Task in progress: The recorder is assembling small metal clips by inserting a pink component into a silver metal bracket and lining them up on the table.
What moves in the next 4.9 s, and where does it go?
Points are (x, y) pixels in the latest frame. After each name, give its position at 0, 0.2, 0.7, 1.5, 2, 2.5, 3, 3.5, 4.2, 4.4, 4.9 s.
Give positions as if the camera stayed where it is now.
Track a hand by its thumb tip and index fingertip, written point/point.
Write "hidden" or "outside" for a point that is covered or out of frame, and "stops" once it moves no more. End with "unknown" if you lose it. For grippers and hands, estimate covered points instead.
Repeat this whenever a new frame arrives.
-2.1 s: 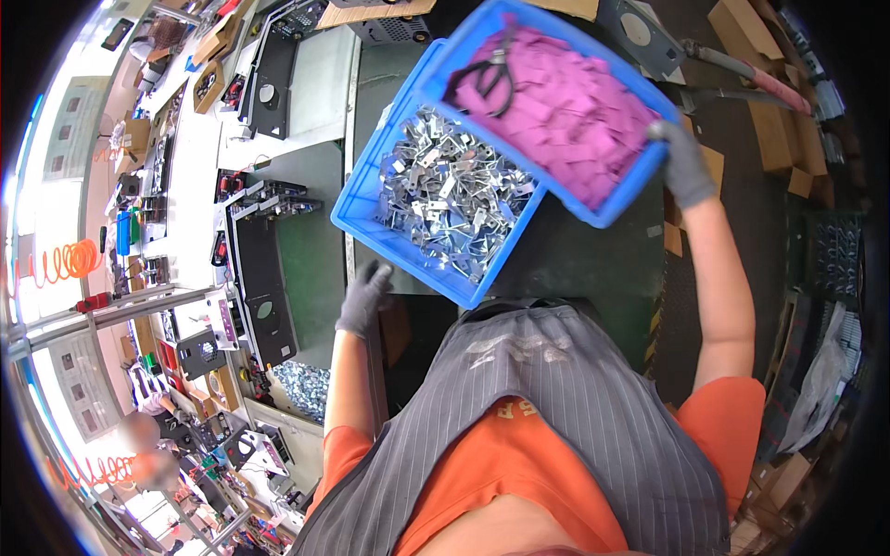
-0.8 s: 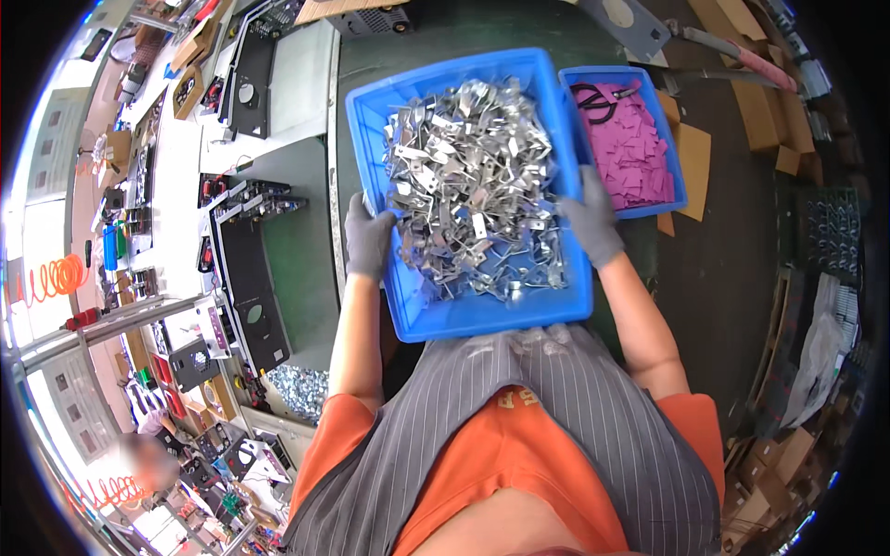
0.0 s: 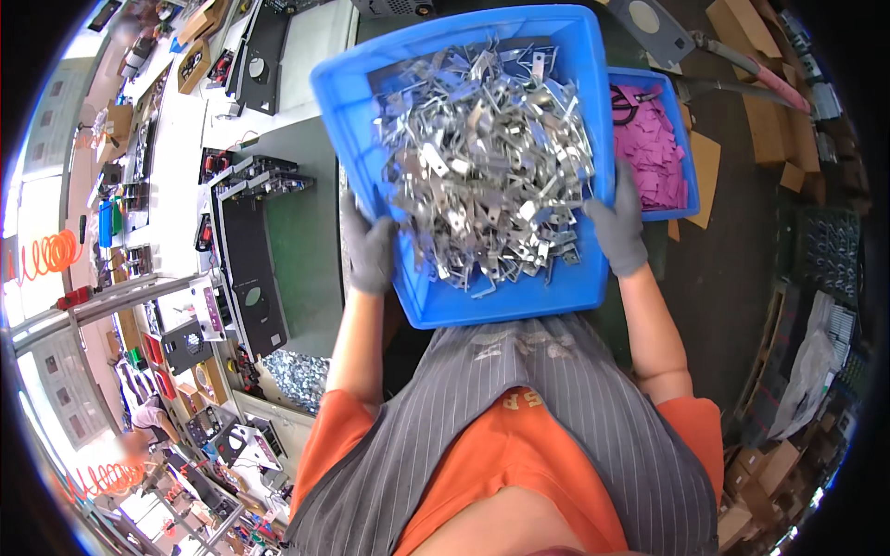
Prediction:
large blue bin of metal brackets: (476, 167) (477, 176) (460, 155) (455, 162) (460, 160) (455, 177) (455, 177) (455, 177) (455, 177) (456, 180) (417, 190)
small blue bin of pink sleeves: (645, 146) (645, 146) (645, 146) (645, 146) (640, 153) (569, 46) (457, 65) (449, 67) (401, 74) stops
left hand: (391, 207)/(374, 174) (388, 185)/(375, 161) (375, 171)/(359, 149) (371, 175)/(349, 166) (370, 195)/(356, 197) (375, 192)/(360, 195) (377, 194)/(365, 198) (379, 194)/(367, 195) (374, 194)/(363, 195) (377, 196)/(367, 198) (341, 208)/(328, 208)
right hand: (589, 188)/(594, 156) (577, 177)/(583, 148) (561, 165)/(567, 137) (627, 188)/(659, 177) (652, 205)/(651, 201) (666, 111)/(655, 112) (549, 64)/(552, 73) (544, 66)/(548, 74) (571, 83)/(559, 89) (550, 221)/(559, 185) (501, 234)/(514, 191)

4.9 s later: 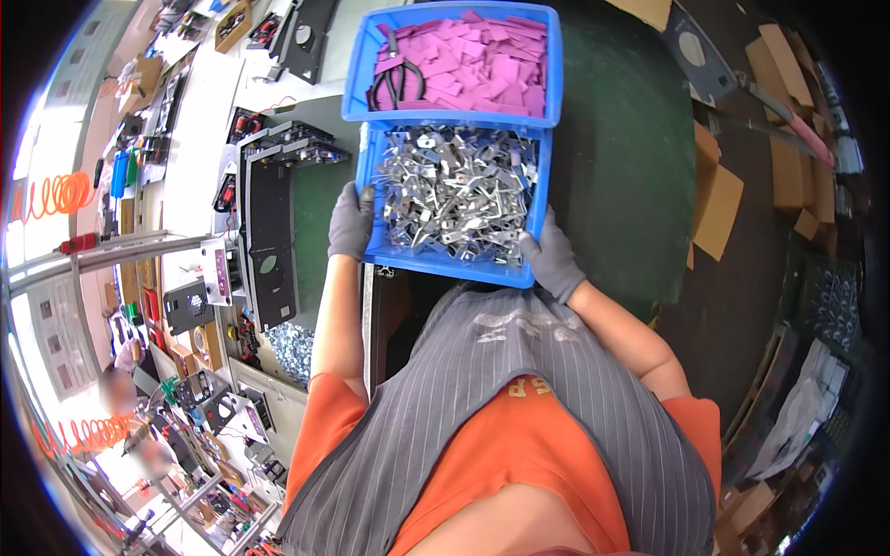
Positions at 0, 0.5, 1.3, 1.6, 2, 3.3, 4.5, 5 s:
gray work glove: hidden hidden (506, 287) (584, 211) (381, 306) hidden (308, 270) (308, 270)
silver metal bracket: hidden hidden hidden hidden hidden (488, 189) (566, 283) (539, 245)
pink sleeve: hidden hidden hidden hidden hidden hidden (535, 269) (530, 225)
left hand: (375, 185)/(361, 183) (361, 181)/(342, 167) (537, 252)/(573, 215) (485, 290)/(506, 274) (383, 281)/(377, 258) (437, 57)/(431, 59) (532, 277)/(542, 260) (516, 221)/(521, 199)
right hand: (529, 233)/(546, 194) (556, 221)/(562, 193) (555, 214)/(555, 216) (642, 139)/(628, 142) (445, 246)/(444, 242) (506, 204)/(510, 192) (596, 289)/(576, 275) (565, 258)/(563, 240)

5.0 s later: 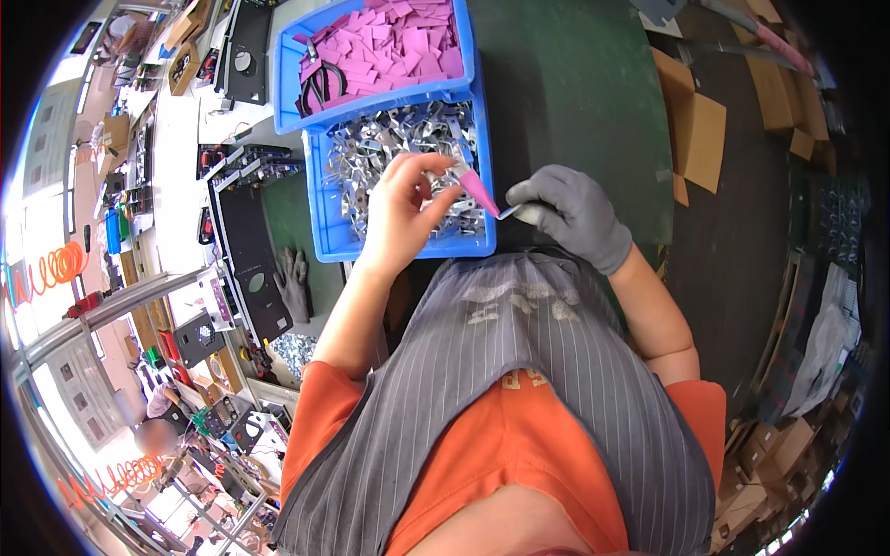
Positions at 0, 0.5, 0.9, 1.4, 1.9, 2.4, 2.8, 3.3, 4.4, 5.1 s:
silver metal bracket: (491, 210) (492, 181) (506, 73) (515, 66) stops
pink sleeve: (477, 192) (487, 172) (506, 72) (515, 63) stops
silver metal bracket: hidden hidden hidden hidden hidden (430, 186) (440, 135) (478, 173) (568, 77) (554, 63)
pink sleeve: hidden hidden hidden hidden hidden (335, 82) (419, 160) (454, 184) (567, 73) (553, 61)
left hand: (463, 191)/(463, 167) (488, 175)/(494, 175) (476, 222)/(477, 215) (494, 234)/(495, 225) (325, 98)/(329, 90) (337, 85)/(337, 86) (431, 171)/(419, 171) (463, 193)/(459, 171) (429, 185)/(433, 173) (358, 76)/(363, 53)
right hand: (523, 219)/(518, 200) (527, 199)/(528, 184) (524, 92)/(529, 88) (428, 156)/(412, 133) (449, 162)/(431, 152) (471, 181)/(452, 166) (502, 161)/(488, 148) (543, 186)/(529, 186) (584, 92)/(587, 85) (453, 173)/(453, 166)

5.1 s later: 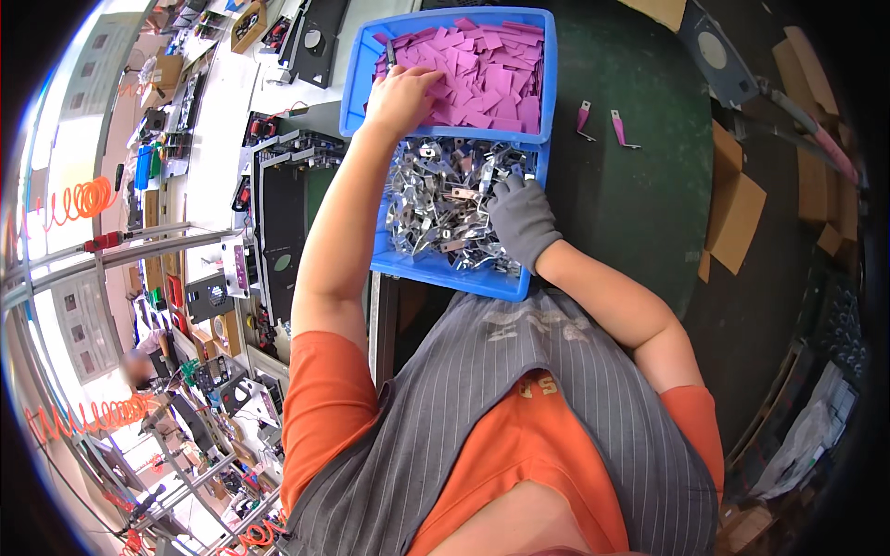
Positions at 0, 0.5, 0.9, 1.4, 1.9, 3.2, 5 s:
silver metal bracket: hidden (540, 215) (561, 226) (574, 229) (571, 245) (647, 134) (596, 123)
pink sleeve: hidden (486, 172) (511, 200) (518, 204) (524, 233) (647, 130) (595, 121)
left hand: (433, 92)/(442, 70) (488, 183)/(480, 179) (509, 207)/(497, 204) (509, 213)/(497, 210) (519, 249)/(524, 225) (489, 255)/(488, 234) (432, 119)/(441, 108)
right hand: (501, 210)/(501, 203) (584, 238)/(566, 231) (609, 243)/(598, 240) (619, 244)/(608, 240) (614, 237)/(603, 239) (648, 153)/(647, 146) (487, 201)/(475, 174)

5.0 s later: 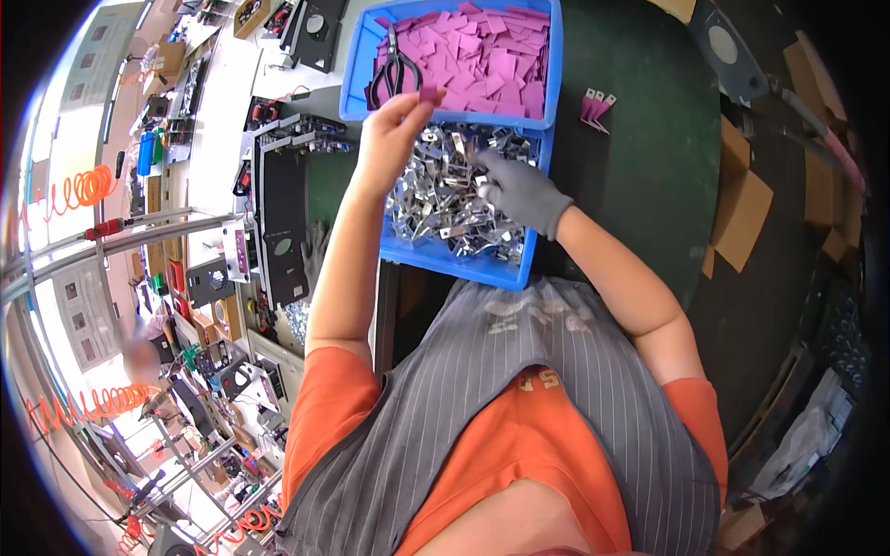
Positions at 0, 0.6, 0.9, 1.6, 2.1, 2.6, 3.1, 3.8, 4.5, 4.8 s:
silver metal bracket: hidden hidden (479, 191) (528, 263) (551, 188) (631, 117) stops
pink sleeve: (431, 96) (439, 215) (451, 217) (497, 251) (547, 181) (631, 114) stops
silver metal bracket: hidden hidden hidden hidden hidden hidden hidden (539, 201) (564, 226) (559, 218)
pink sleeve: hidden hidden hidden hidden hidden hidden hidden (476, 161) (511, 210) (525, 215)
left hand: (431, 104)/(441, 94) (437, 209)/(436, 214) (456, 225)/(452, 211) (503, 260)/(509, 240) (471, 215)/(468, 185) (458, 215)/(457, 206) (442, 98)/(448, 91) (475, 170)/(469, 163) (509, 223)/(515, 199) (520, 232)/(526, 208)
right hand: (487, 188)/(475, 161) (503, 189)/(503, 179) (521, 222)/(520, 212) (573, 259)/(556, 256) (586, 197)/(581, 182) (638, 134)/(641, 126) (500, 190)/(482, 160) (586, 224)/(572, 208) (601, 205)/(581, 190) (587, 200)/(566, 184)

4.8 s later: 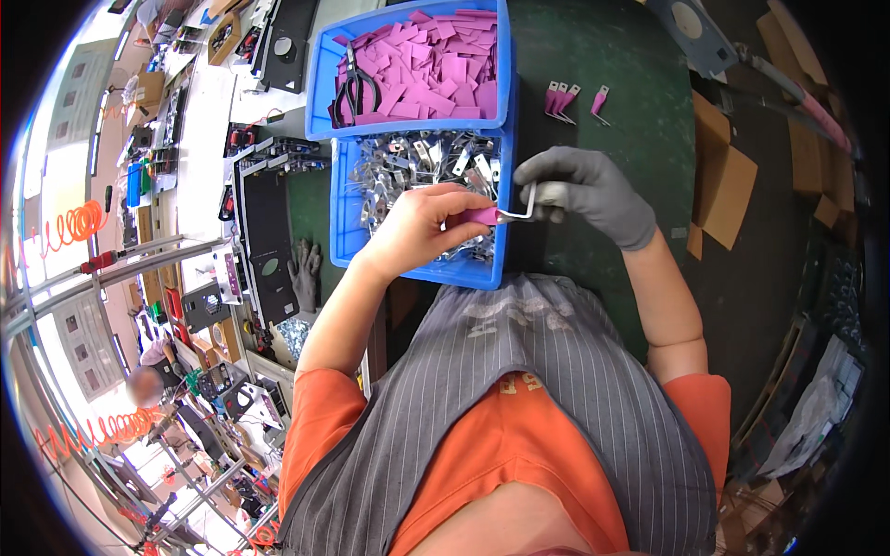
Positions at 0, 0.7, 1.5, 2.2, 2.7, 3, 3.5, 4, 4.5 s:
silver metal bracket: (510, 215) (615, 108) (564, 105) stops
pink sleeve: (480, 215) (617, 104) (564, 105) stops
silver metal bracket: hidden hidden hidden (443, 197) (464, 224) (479, 241) (489, 227) (612, 107) (603, 104)
pink sleeve: hidden hidden hidden (385, 101) (433, 202) (449, 220) (475, 228) (613, 103) (602, 102)
left hand: (486, 233)/(490, 208) (463, 238)/(463, 219) (395, 170)/(393, 163) (391, 104)/(393, 95) (450, 209)/(442, 193) (462, 228)/(460, 203) (479, 243)/(483, 222) (437, 216)/(432, 206) (472, 166)/(460, 164)
right hand: (547, 194)/(526, 180) (624, 126)/(625, 120) (468, 215)/(466, 205) (499, 222)/(476, 214) (537, 242)/(514, 236) (548, 237)/(526, 236) (517, 214)/(508, 199) (623, 127)/(626, 117) (517, 166)/(515, 156)

